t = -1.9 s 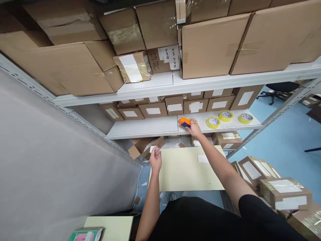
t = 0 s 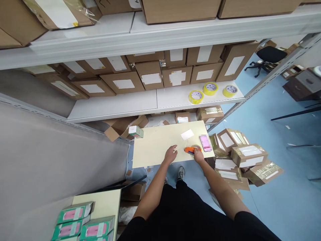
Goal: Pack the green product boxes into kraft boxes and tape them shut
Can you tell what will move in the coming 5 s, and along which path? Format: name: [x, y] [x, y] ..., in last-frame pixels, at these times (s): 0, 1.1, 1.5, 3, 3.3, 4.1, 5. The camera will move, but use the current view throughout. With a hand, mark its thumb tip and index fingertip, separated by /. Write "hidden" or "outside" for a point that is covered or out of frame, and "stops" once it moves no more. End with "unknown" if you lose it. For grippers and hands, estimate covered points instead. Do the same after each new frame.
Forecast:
left hand: [176, 151]/[177, 146] [156, 159]/[156, 152] [131, 182]/[128, 174] outside unknown
right hand: [195, 155]/[193, 150] [182, 154]/[184, 146] [157, 159]/[156, 149] outside outside outside outside

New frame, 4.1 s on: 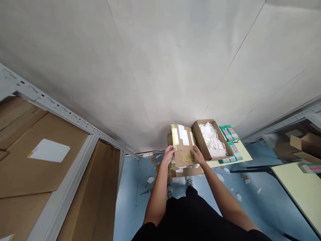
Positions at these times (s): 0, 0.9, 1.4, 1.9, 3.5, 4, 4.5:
small kraft box with white labels: [184, 146] [255, 161] outside outside outside outside outside
left hand: [177, 149]/[175, 149] [236, 160]/[233, 151] [299, 185]/[293, 175] outside/[320, 173] outside outside outside
right hand: [193, 150]/[194, 145] [276, 183]/[278, 175] outside outside outside outside outside

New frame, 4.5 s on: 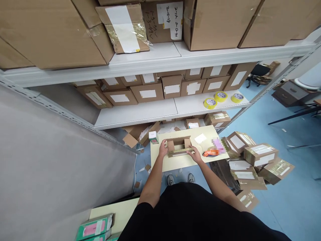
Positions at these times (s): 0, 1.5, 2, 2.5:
left hand: [170, 147]/[167, 140] [170, 149]/[166, 143] [171, 147]/[168, 141] [178, 150]/[171, 143]

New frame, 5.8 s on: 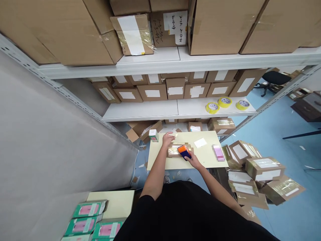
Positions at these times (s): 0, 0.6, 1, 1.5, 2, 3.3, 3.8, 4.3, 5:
orange and blue tape dispenser: [184, 152] [182, 150] [181, 149] [181, 149] [181, 149] [178, 148] [178, 147] [189, 146] [204, 148]
left hand: [176, 138]/[174, 134] [169, 138]/[162, 135] [168, 139]/[165, 138] [167, 139]/[163, 137] [165, 144]/[162, 143] [169, 151]/[167, 145] [174, 154]/[171, 144] unknown
right hand: [185, 156]/[185, 151] [183, 151]/[184, 151] [182, 150]/[184, 151] [182, 151]/[183, 149] [181, 149]/[184, 149] [177, 149]/[182, 147] [178, 148]/[183, 145] [188, 147]/[193, 145] [203, 149]/[208, 147]

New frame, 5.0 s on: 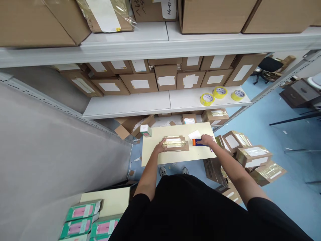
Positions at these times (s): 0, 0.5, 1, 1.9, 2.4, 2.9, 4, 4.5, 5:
orange and blue tape dispenser: [198, 142] [192, 144] [199, 147] [202, 148] stops
small kraft box with white labels: [174, 143] [174, 143] [175, 143] [173, 141] [173, 143] [174, 142] [176, 144] [178, 144] [168, 169]
right hand: [197, 143]/[202, 140] [189, 144]/[192, 143] [197, 146]/[198, 147] unknown

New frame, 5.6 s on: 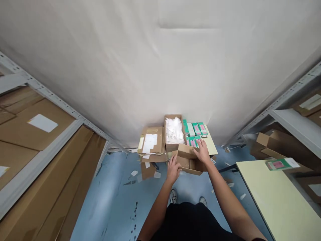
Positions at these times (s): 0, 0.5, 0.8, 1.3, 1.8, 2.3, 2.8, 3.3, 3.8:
small kraft box with white labels: [189, 161] [174, 159] [175, 156] [175, 156] [170, 159] [195, 163] [260, 201] [308, 219] [304, 194]
bunch of small white packets: hidden hidden [177, 136] [177, 130] [175, 146] [263, 197] stops
left hand: [180, 170]/[181, 169] [166, 169]/[168, 168] [167, 166]/[167, 165] [167, 164]/[167, 163] [163, 165]/[163, 164] [185, 170]/[185, 170] [237, 195]/[240, 195] [274, 203]/[277, 203] [278, 186]/[281, 187]
right hand: [194, 149]/[196, 141] [174, 138]/[178, 132] [176, 135]/[177, 133] [177, 130]/[177, 130] [174, 148]/[174, 145] [196, 167]/[200, 156] [282, 218]/[293, 210] outside [319, 202]/outside

